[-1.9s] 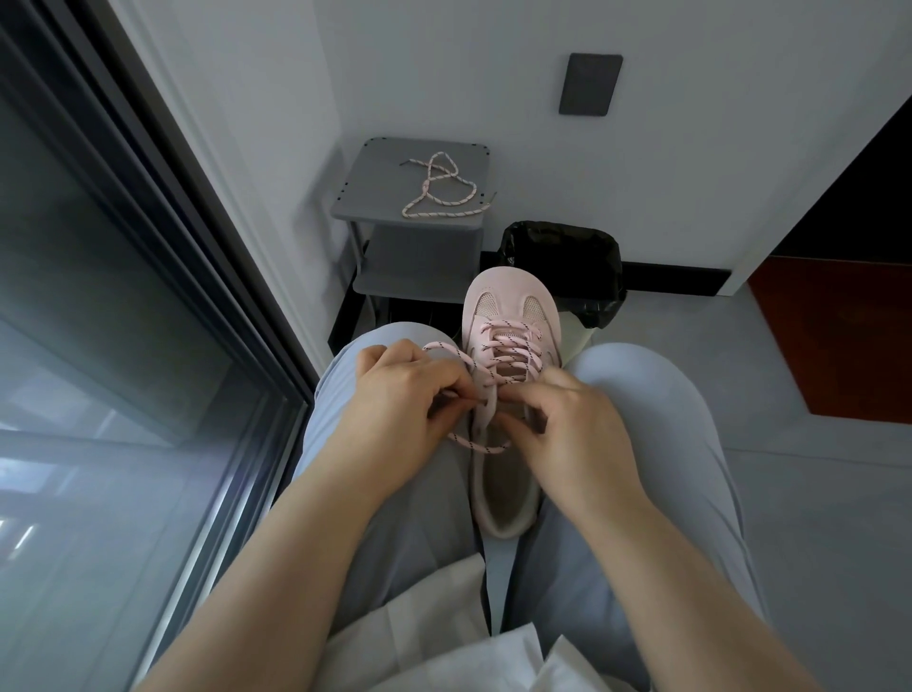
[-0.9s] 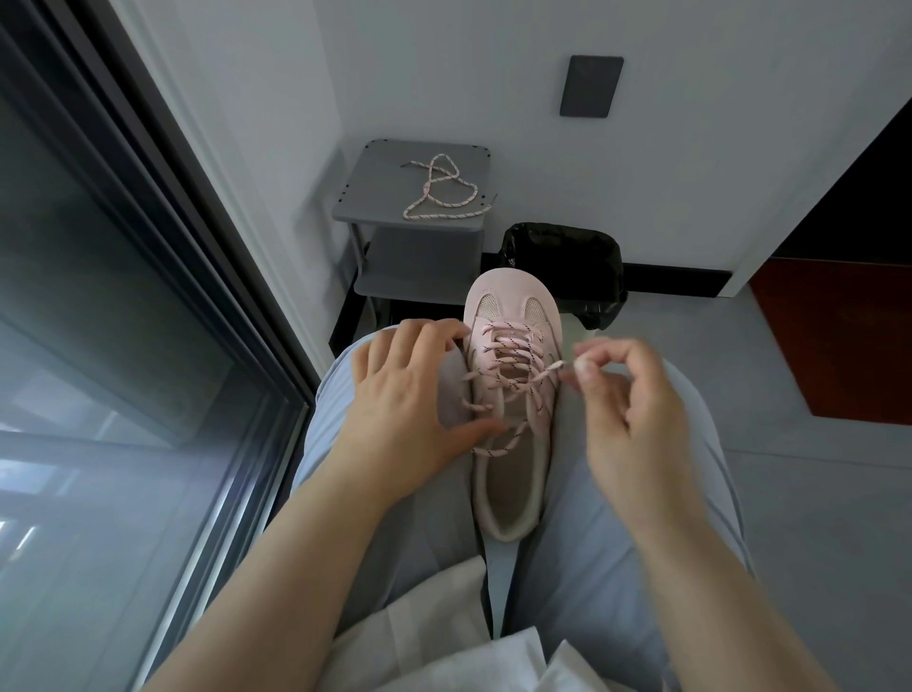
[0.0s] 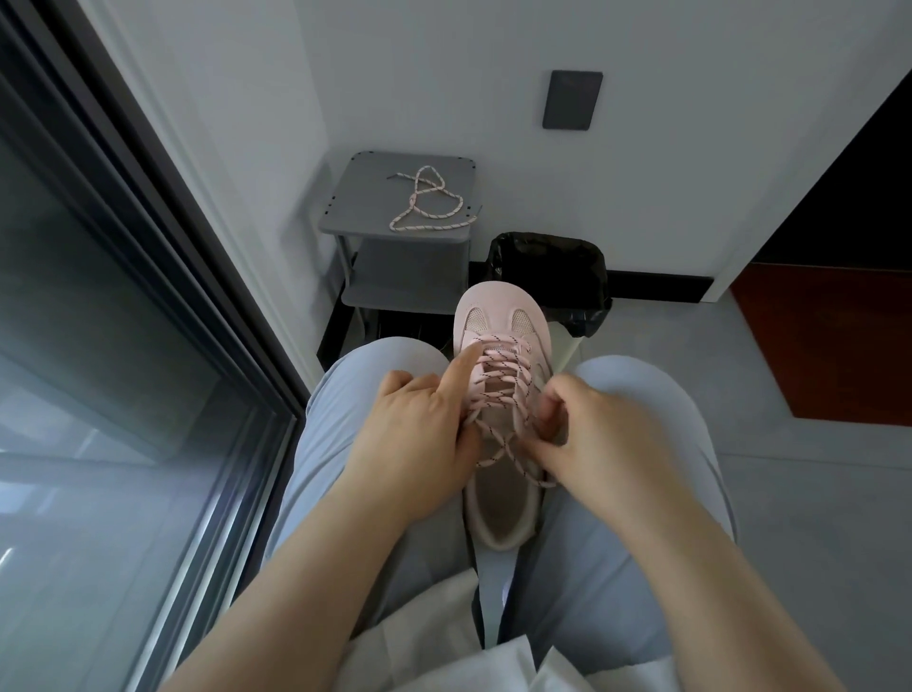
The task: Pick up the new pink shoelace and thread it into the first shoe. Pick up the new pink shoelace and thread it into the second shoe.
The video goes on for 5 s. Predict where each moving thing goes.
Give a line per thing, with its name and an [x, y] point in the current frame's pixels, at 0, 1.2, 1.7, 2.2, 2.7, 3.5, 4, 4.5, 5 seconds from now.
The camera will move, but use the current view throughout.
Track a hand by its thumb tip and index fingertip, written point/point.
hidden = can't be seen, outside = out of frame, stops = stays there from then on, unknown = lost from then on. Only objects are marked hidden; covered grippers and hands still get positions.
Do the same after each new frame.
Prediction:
pink sneaker: [502, 411] [510, 448] [491, 440] stops
pink sneaker: hidden [428, 383] [428, 383] [428, 383] [428, 383] [428, 383] [428, 383] [439, 388] [456, 372]
pink patterned shoelace: [503, 388] [505, 412] [490, 410] stops
pink patterned shoelace: [429, 201] [429, 201] [429, 201] [429, 201] [418, 199] [466, 354] [506, 423] [520, 418] [508, 422]
left hand: [476, 416]/[478, 344] [402, 371]/[407, 363] [421, 355]/[429, 350] [429, 355]/[438, 346] [411, 273]/[416, 295] [456, 407]/[456, 410] [456, 454]/[448, 437] [442, 467]/[444, 468] [453, 381]/[452, 373]
right hand: [506, 430]/[536, 413] [525, 445]/[530, 434] [504, 379]/[502, 383] [423, 250]/[409, 228] [414, 230]/[411, 234] [481, 377]/[465, 398] [519, 414]/[514, 401] [534, 403]/[520, 395] [495, 386]/[488, 401]

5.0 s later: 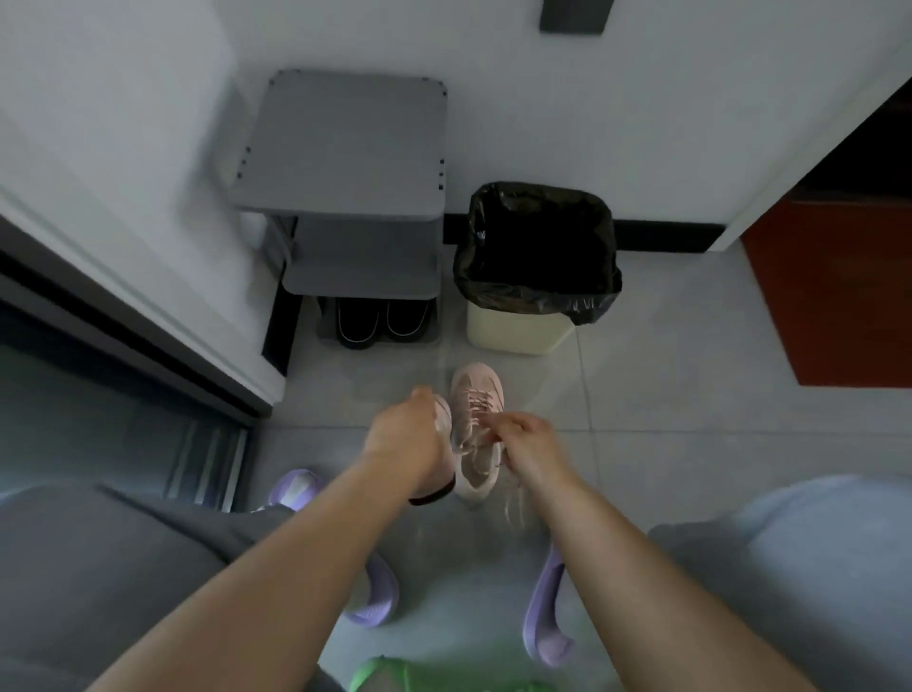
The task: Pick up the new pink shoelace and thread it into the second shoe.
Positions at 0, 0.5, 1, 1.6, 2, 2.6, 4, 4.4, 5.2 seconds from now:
pink sneaker: [439, 459] [411, 637] [537, 464] [530, 660] outside outside outside outside outside
pink patterned shoelace: [504, 464] [555, 616] [581, 410] [615, 470] [649, 531] [862, 562] [606, 418] [627, 428] [595, 403]
left hand: [432, 418]/[430, 403] [488, 616]/[514, 579] [468, 445]/[418, 385] [436, 482]/[380, 364] [447, 559]/[433, 412] [542, 531]/[508, 412] [442, 477]/[488, 489] [463, 523]/[459, 490] [441, 566]/[426, 526]
right hand: [486, 418]/[477, 437] [486, 537]/[494, 536] [581, 417]/[555, 414] [565, 552]/[568, 522] [598, 603]/[620, 592] unknown

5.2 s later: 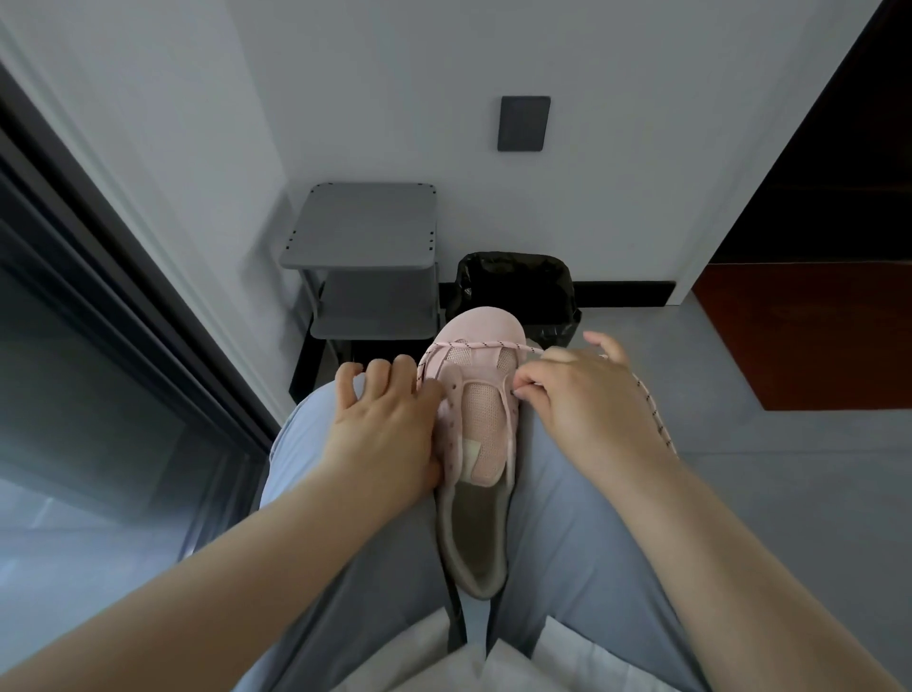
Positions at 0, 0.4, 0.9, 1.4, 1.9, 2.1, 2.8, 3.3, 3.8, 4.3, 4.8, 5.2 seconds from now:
pink patterned shoelace: [524, 348] [554, 352] [568, 357] [559, 357] [560, 357] [559, 356] [563, 359] [517, 353] [576, 365] [574, 365] [575, 359] [582, 365]
left hand: [424, 446]/[414, 423] [428, 407]/[424, 398] [427, 375]/[417, 384] [425, 366]/[443, 354] [423, 377]/[435, 375] [426, 378]/[437, 376] [441, 374]/[448, 378] [441, 382]/[446, 395] [481, 414]/[457, 401] [456, 402]/[456, 356] [453, 406]/[468, 400] [462, 394]/[468, 390]
right hand: [527, 391]/[523, 401] [490, 388]/[512, 411] [509, 401]/[508, 376] [500, 412]/[522, 387] [488, 409]/[508, 386] [488, 406]/[507, 383] [495, 404]/[506, 383] [501, 405]/[519, 386] [494, 415]/[520, 391] [504, 409]/[517, 391] [505, 408]/[494, 387] [497, 390]/[495, 390]

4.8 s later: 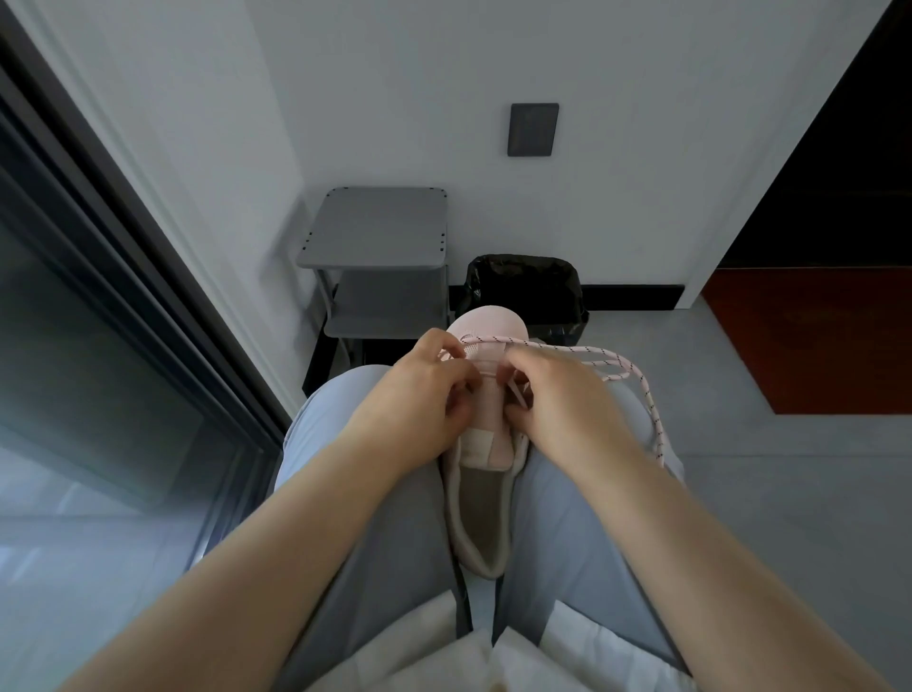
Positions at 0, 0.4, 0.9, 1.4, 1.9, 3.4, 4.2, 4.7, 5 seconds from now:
pink sneaker: [486, 437] [484, 437] [491, 443] [488, 438] [487, 447] [487, 447] [487, 447] [487, 447] [485, 456]
pink patterned shoelace: [581, 350] [589, 356] [537, 346] [594, 360] [586, 354] [541, 352] [511, 392] [480, 396] [444, 405]
left hand: [464, 394]/[477, 389] [472, 383]/[478, 380] [483, 374]/[497, 351] [471, 388]/[479, 390] [505, 409]/[502, 389] [488, 398]/[462, 361] [446, 549]/[472, 524] [340, 451]/[352, 459] [316, 459]/[312, 464]
right hand: [513, 397]/[503, 376] [505, 379]/[504, 380] [512, 388]/[517, 390] [528, 377]/[525, 388] [502, 390]/[506, 396] [488, 398]/[478, 394] [543, 359]/[545, 360] [502, 308]/[517, 320] [485, 361]/[501, 382]

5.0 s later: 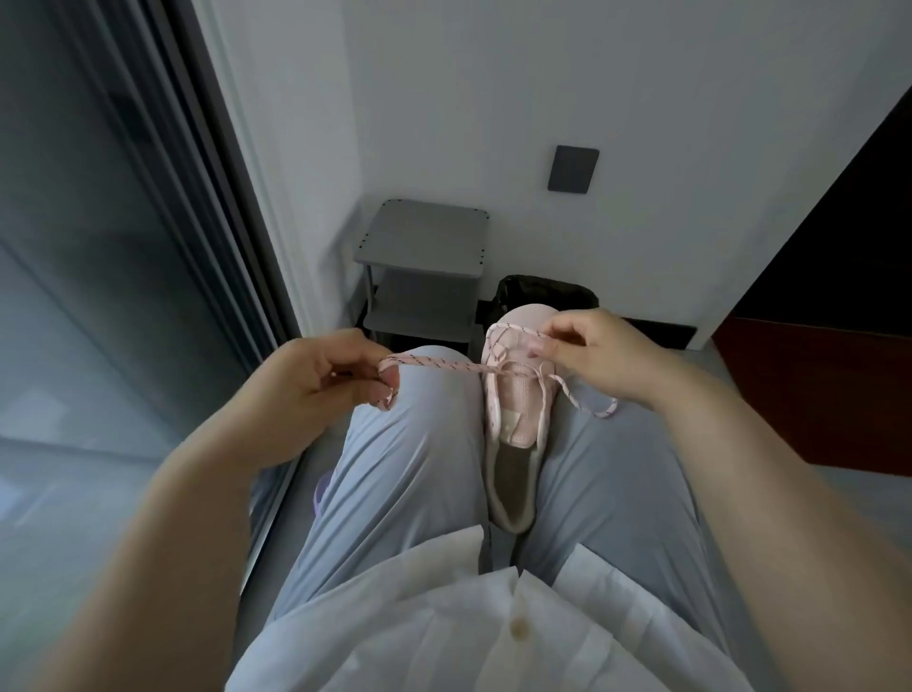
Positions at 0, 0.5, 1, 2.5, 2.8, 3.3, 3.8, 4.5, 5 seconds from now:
pink patterned shoelace: [492, 368] [352, 329] [347, 338] [357, 362] [344, 374] [402, 373] [480, 392] [552, 365] [527, 377]
left hand: [394, 392]/[398, 389] [178, 297]/[160, 291] [207, 308]/[194, 313] [237, 331]/[217, 327] [198, 355]/[158, 347] [290, 363]/[271, 340] [336, 378]/[339, 336] [495, 348]/[485, 384] [516, 407]/[506, 378]
right hand: [524, 342]/[534, 363] [517, 351]/[525, 358] [479, 365]/[467, 359] [468, 386]/[467, 367] [477, 390]/[469, 400] [481, 327]/[478, 362] [544, 329]/[558, 357] [635, 329]/[689, 360] [597, 402]/[573, 388]

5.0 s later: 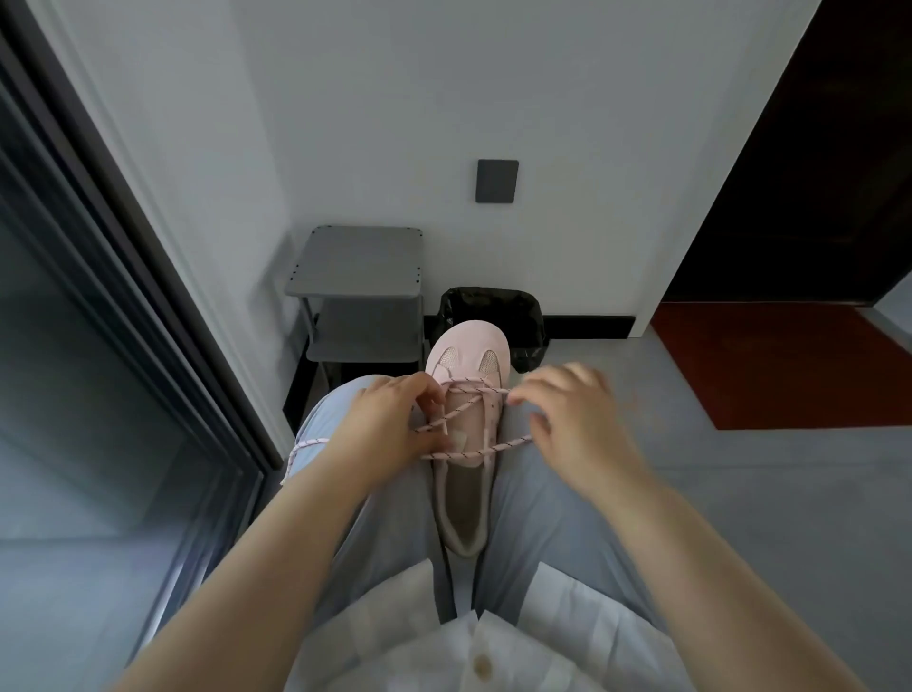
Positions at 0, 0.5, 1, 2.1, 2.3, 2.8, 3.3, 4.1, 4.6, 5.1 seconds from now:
pink sneaker: [466, 432] [461, 428] [469, 430] [473, 428] [471, 427] [465, 423] [465, 425] [465, 401] stops
pink patterned shoelace: [465, 399] [475, 386] [484, 386] [489, 386] [485, 387] [447, 387] [432, 396] [439, 400] [435, 401] [453, 378]
left hand: [456, 431]/[443, 403] [386, 369]/[399, 369] [476, 410]/[478, 399] [487, 408]/[492, 396] [472, 409]/[480, 403] [357, 358]/[367, 362] [361, 420]/[332, 438] [417, 399]/[411, 379] [428, 366]/[423, 380] [431, 318]/[447, 303]
right hand: [534, 415]/[510, 404] [459, 432]/[461, 426] [516, 397]/[508, 389] [503, 402]/[493, 396] [516, 385]/[512, 378] [503, 395]/[516, 409] [505, 396]/[517, 408] [450, 443]/[442, 440] [416, 442]/[402, 441] [390, 399]/[379, 388]

